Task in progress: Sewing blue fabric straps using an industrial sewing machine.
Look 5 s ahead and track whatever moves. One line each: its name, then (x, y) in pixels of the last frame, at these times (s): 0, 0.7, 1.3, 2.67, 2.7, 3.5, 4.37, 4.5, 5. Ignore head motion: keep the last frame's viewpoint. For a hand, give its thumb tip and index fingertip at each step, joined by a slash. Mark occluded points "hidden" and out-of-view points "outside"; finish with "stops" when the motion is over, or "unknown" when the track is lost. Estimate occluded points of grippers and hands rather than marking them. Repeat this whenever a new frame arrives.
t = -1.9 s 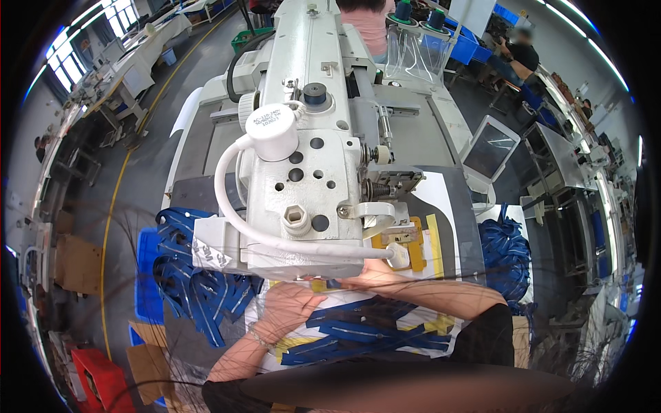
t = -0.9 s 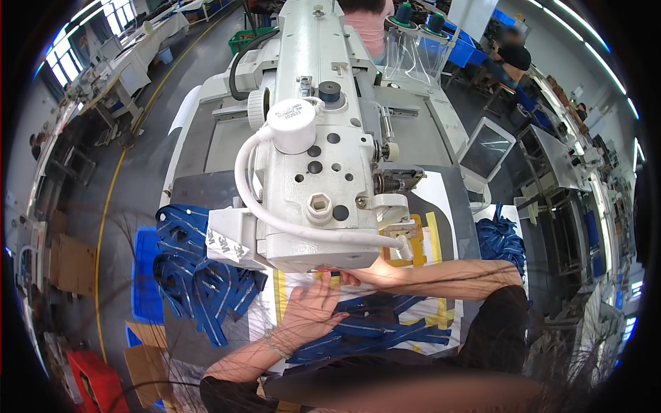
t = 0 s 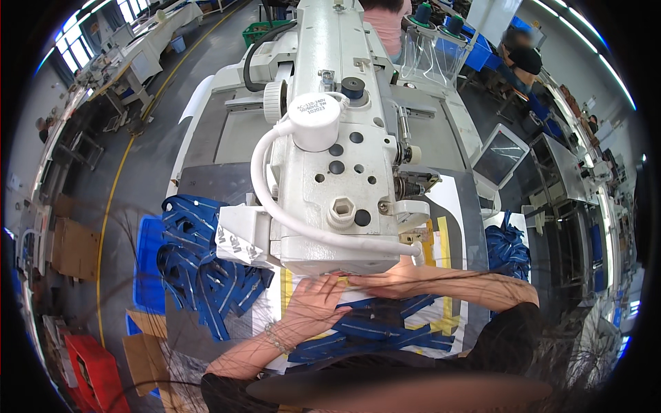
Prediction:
blue zipper strap: (377, 306) (377, 306) (377, 306) (373, 302) (372, 302) (369, 305) (389, 280) (392, 272) (394, 271)
left hand: (350, 310)/(342, 281) (336, 303)/(328, 292) (326, 298)/(319, 297) (337, 314)/(338, 306) (340, 317)/(342, 309) (347, 330)/(341, 321) (333, 304)/(343, 293) (339, 297)/(346, 283) (351, 306)/(344, 279)
right hand: (371, 291)/(353, 279) (368, 286)/(356, 280) (363, 289)/(353, 280) (386, 295)/(376, 284) (388, 297)/(380, 287) (378, 327)/(374, 315) (444, 273)/(429, 263) (442, 269)/(427, 259) (431, 271)/(417, 259)

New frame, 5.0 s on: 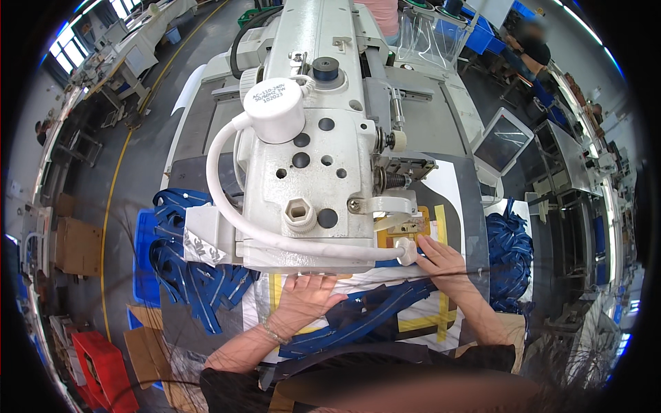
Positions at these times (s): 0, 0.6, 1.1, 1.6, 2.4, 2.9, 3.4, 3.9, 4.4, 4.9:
blue zipper strap: (386, 263) (384, 258) (385, 254) (435, 244) (431, 246) (435, 247) (435, 247) (435, 247) (439, 248) (441, 247)
left hand: (343, 298)/(336, 270) (341, 301)/(326, 270) (340, 301)/(328, 269) (340, 319)/(348, 308) (346, 323)/(349, 291) (347, 325)/(348, 292) (348, 323)/(349, 291) (348, 325)/(351, 295) (346, 328)/(354, 302) (352, 323)/(353, 292)
right hand: (427, 263)/(412, 250) (426, 257)/(410, 243) (435, 269)/(422, 248) (352, 218)/(351, 200) (382, 269)/(366, 258) (384, 272)/(368, 261) (385, 272)/(368, 262) (383, 275)/(368, 263) (384, 276)/(368, 264) (380, 279)/(363, 269)

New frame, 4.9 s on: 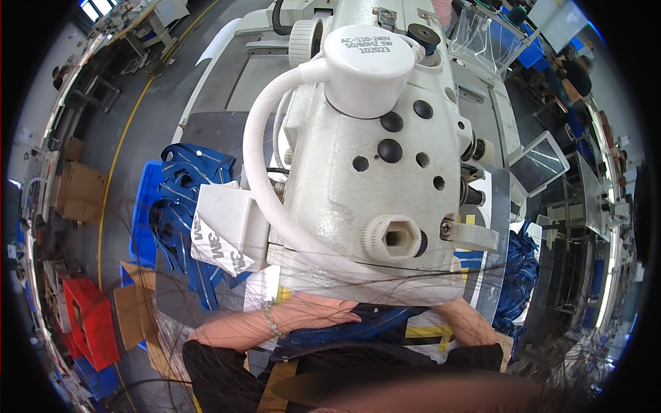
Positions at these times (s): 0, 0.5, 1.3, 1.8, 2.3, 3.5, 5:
left hand: (360, 321)/(367, 288) (339, 311)/(359, 290) (349, 337)/(357, 312) (356, 323)/(369, 292) (360, 322)/(368, 286) (361, 322)/(366, 287) (330, 275)/(331, 262)
right hand: (397, 279)/(382, 266) (402, 279)/(388, 267) (398, 279)/(384, 262) (393, 278)/(377, 264) (397, 279)/(379, 264) (396, 280)/(381, 261) (382, 261)/(371, 259)

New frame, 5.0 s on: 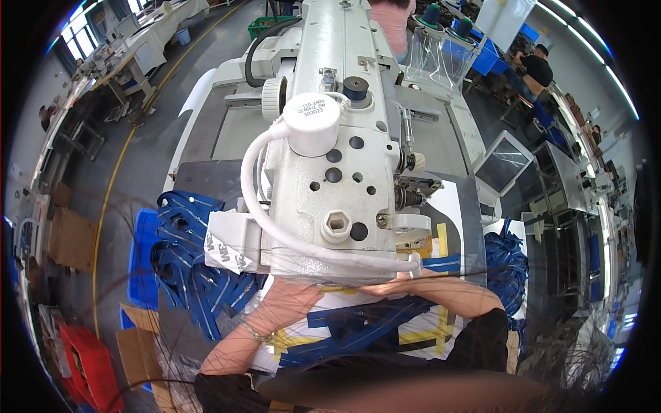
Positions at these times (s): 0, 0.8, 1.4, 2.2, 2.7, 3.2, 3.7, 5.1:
left hand: (320, 297)/(319, 286) (319, 291)/(334, 271) (320, 298)/(325, 272) (304, 277)/(313, 266) (318, 293)/(318, 279) (325, 294)/(321, 281) (320, 294)/(321, 281) (318, 290)/(326, 280)
right hand: (365, 279)/(354, 277) (365, 287)/(355, 283) (375, 282)/(354, 282) (362, 294)/(349, 281) (356, 298)/(343, 282) (357, 294)/(348, 281) (357, 294)/(350, 283) (367, 281)/(358, 274)

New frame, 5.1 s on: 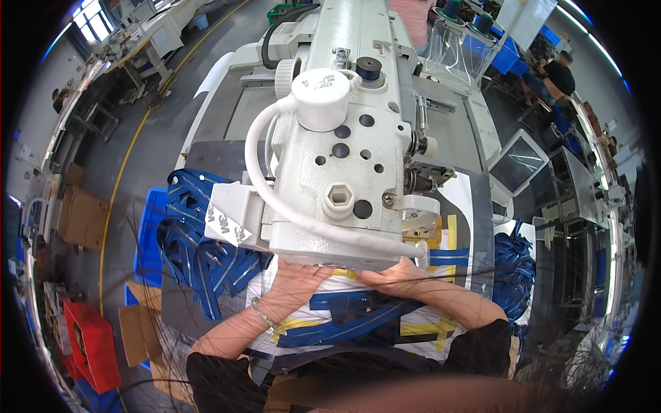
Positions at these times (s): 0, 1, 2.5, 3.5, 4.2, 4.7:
blue zipper strap: (440, 257) (437, 257) (417, 246) (434, 274) (436, 267) (428, 250)
left hand: (322, 275)/(331, 266) (315, 279)/(322, 267) (308, 270)/(312, 237) (319, 280)/(321, 261) stops
right hand: (373, 270)/(364, 262) (370, 272)/(353, 266) (353, 271)/(349, 252) (367, 275)/(354, 255) (366, 272)/(356, 262) (370, 272)/(359, 264)

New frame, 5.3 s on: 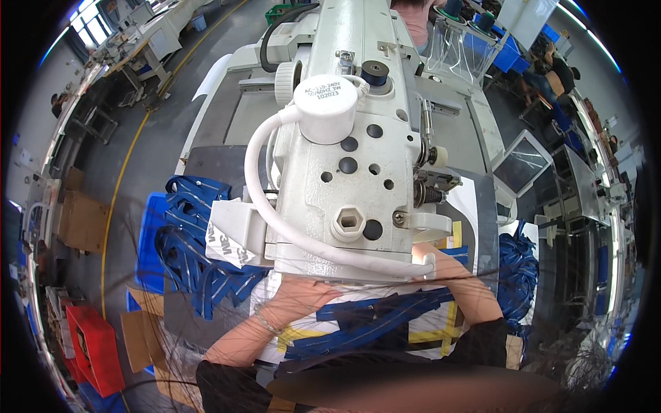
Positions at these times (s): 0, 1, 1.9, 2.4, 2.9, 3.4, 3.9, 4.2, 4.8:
blue zipper strap: (446, 255) (388, 310) stops
long blue zipper strap: hidden (337, 308) (336, 308) (340, 312) (327, 312) (295, 325) (287, 322) (286, 322) (269, 306)
left hand: (338, 298)/(333, 279) (340, 302)/(355, 295) (328, 279)/(337, 282) (338, 298)/(343, 279) (342, 330)/(350, 322) (250, 262)/(251, 245) (230, 238)/(227, 223) (265, 271)/(259, 261) (329, 309)/(335, 297)
right hand: (394, 275)/(389, 271) (372, 364)/(344, 355) (364, 352)/(333, 329) (364, 350)/(334, 328) (375, 376)/(335, 355) (379, 371)/(339, 356) (374, 368)/(341, 351) (368, 318)/(370, 304) (357, 297)/(363, 296)

